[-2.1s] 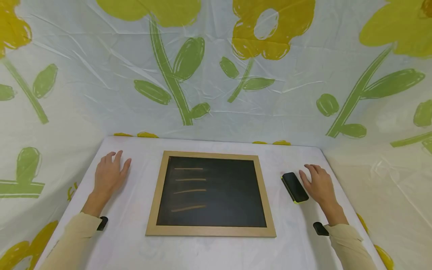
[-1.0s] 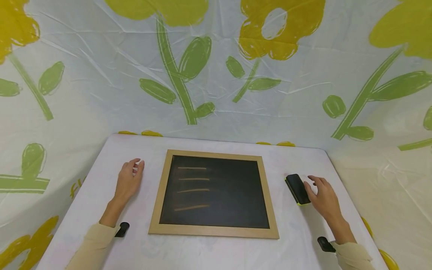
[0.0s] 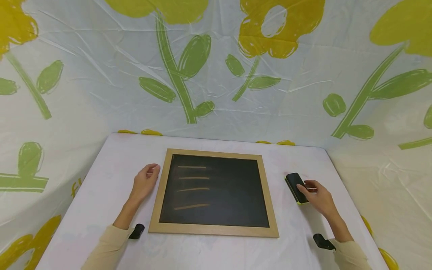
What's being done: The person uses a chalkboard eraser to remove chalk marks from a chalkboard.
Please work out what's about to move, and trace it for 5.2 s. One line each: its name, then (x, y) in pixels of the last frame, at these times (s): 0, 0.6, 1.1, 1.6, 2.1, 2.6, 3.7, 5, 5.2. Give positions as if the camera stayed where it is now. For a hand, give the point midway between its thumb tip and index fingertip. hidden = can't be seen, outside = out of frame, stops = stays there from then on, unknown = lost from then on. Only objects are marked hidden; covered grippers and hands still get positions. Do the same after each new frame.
yellow and black chalkboard eraser: (297, 188) (297, 187) (296, 187) (294, 187) (295, 184) (291, 179) (274, 164) (238, 162) (233, 162)
left hand: (165, 166) (169, 170) stops
right hand: (309, 185) (307, 185) (305, 182) (305, 183) (304, 181) (297, 178) (281, 168) (243, 163) (237, 163)

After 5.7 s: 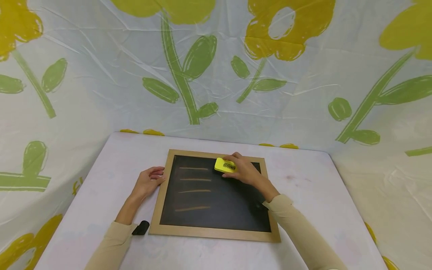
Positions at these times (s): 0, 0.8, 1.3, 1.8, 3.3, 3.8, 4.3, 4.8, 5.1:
yellow and black chalkboard eraser: (226, 167) (218, 167) (207, 167) (197, 167) (196, 166) (211, 167) (216, 168) (219, 169) (223, 173)
right hand: (230, 167) (221, 169) (210, 169) (200, 168) (201, 169) (215, 169) (220, 171) (223, 170) (226, 173)

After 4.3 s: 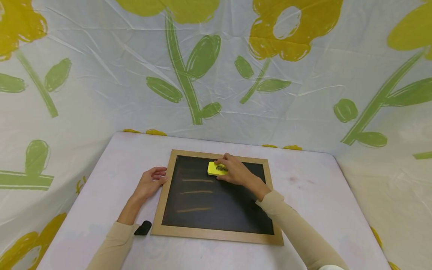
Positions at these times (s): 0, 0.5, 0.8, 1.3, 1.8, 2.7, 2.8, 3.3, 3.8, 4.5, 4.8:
yellow and black chalkboard eraser: (218, 169) (222, 169) (225, 173) (227, 180) (226, 183) (220, 181) (219, 181) (210, 179) (199, 177) (189, 179) (189, 179)
right hand: (222, 171) (226, 171) (228, 174) (231, 180) (230, 185) (224, 183) (222, 183) (213, 181) (202, 180) (194, 182) (194, 181)

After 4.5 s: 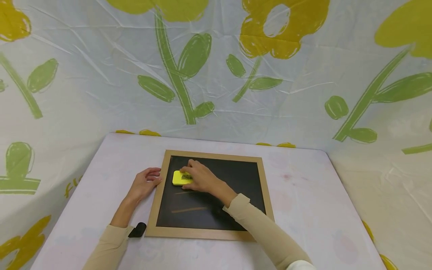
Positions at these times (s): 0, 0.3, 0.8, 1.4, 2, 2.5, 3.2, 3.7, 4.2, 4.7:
yellow and black chalkboard eraser: (184, 178) (184, 178) (185, 178) (202, 178) (216, 179) (221, 178) (223, 189) (223, 191) (220, 191) (212, 190)
right hand: (188, 180) (188, 180) (190, 180) (207, 180) (220, 182) (224, 180) (226, 191) (226, 194) (223, 193) (215, 193)

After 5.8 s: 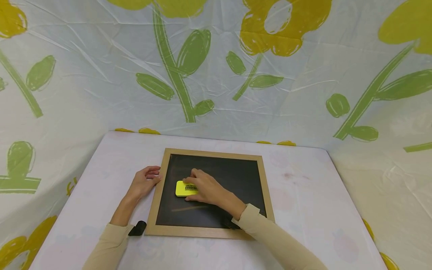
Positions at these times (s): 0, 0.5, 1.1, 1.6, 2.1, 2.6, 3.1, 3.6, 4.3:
yellow and black chalkboard eraser: (188, 188) (181, 189) (186, 189) (203, 189) (212, 189) (214, 190) (220, 197) (221, 204) (218, 205)
right hand: (191, 191) (185, 192) (190, 192) (206, 191) (216, 192) (218, 192) (222, 199) (224, 206) (221, 209)

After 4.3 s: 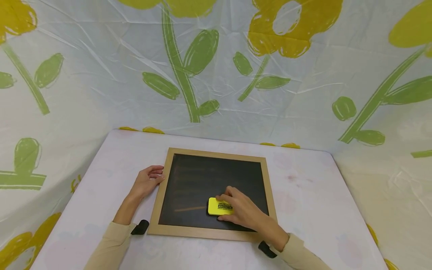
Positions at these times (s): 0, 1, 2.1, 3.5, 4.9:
yellow and black chalkboard eraser: (221, 206) (201, 205) (182, 205) (215, 205) (237, 193)
right hand: (224, 210) (203, 209) (185, 209) (219, 209) (240, 196)

